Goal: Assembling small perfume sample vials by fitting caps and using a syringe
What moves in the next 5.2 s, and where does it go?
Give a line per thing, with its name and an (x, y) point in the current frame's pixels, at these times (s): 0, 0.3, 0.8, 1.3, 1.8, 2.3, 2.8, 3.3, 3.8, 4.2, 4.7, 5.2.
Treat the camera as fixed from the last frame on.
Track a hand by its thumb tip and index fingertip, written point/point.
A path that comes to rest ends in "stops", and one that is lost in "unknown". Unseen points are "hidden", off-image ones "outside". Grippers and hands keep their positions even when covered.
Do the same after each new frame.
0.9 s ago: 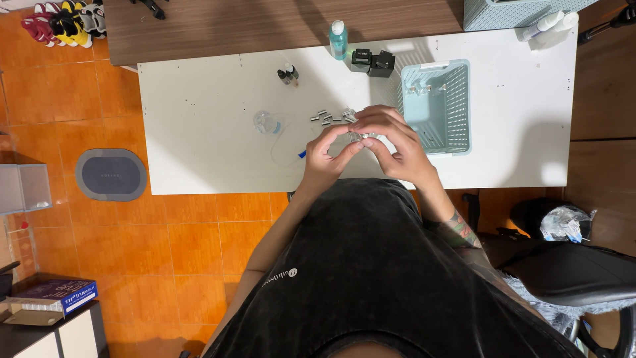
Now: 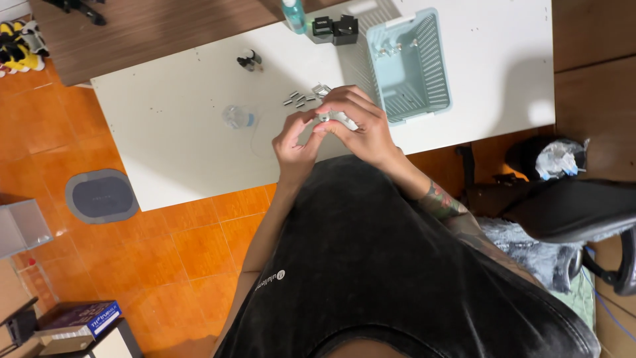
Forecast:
small glass vial with silver cap: (325, 118) (335, 117) (406, 51) (389, 68) (386, 70) (387, 68) (380, 72) stops
left hand: (324, 122)/(317, 111) (334, 121)/(320, 103) (294, 129)/(295, 127) (290, 138)/(290, 137) (293, 138)/(291, 135) (290, 144)/(290, 140) (286, 187)/(284, 185) (290, 169)/(299, 150) (407, 317)/(411, 318) (330, 333)/(349, 317) (334, 120)/(353, 119) (298, 129)/(287, 127)
right hand: (314, 125)/(319, 111) (329, 121)/(328, 110) (404, 56)/(403, 46) (387, 71)/(383, 63) (385, 74)/(382, 65) (387, 74)/(384, 61) (354, 155)/(354, 156) (351, 150)/(350, 144) (350, 134)/(357, 135) (347, 116)/(363, 124) (350, 123)/(363, 129) (355, 123)/(366, 128)

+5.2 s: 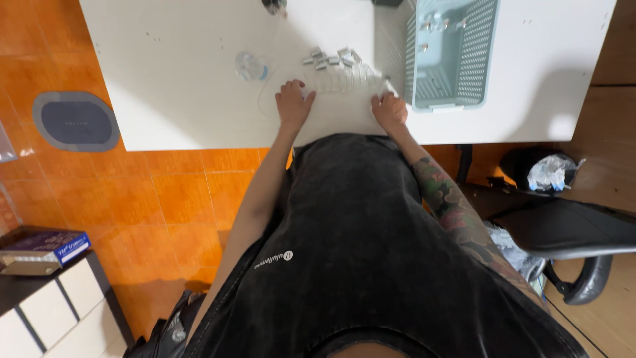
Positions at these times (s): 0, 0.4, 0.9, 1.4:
clear plastic syringe: (386, 87) (386, 93) (383, 101) (383, 92)
left hand: (314, 93)/(302, 88) (307, 90)/(300, 94) (301, 103)/(302, 100) (317, 93)/(323, 89)
right hand: (373, 98)/(383, 106) (371, 100)/(381, 107) (377, 104)/(379, 118) (381, 99)/(374, 79)

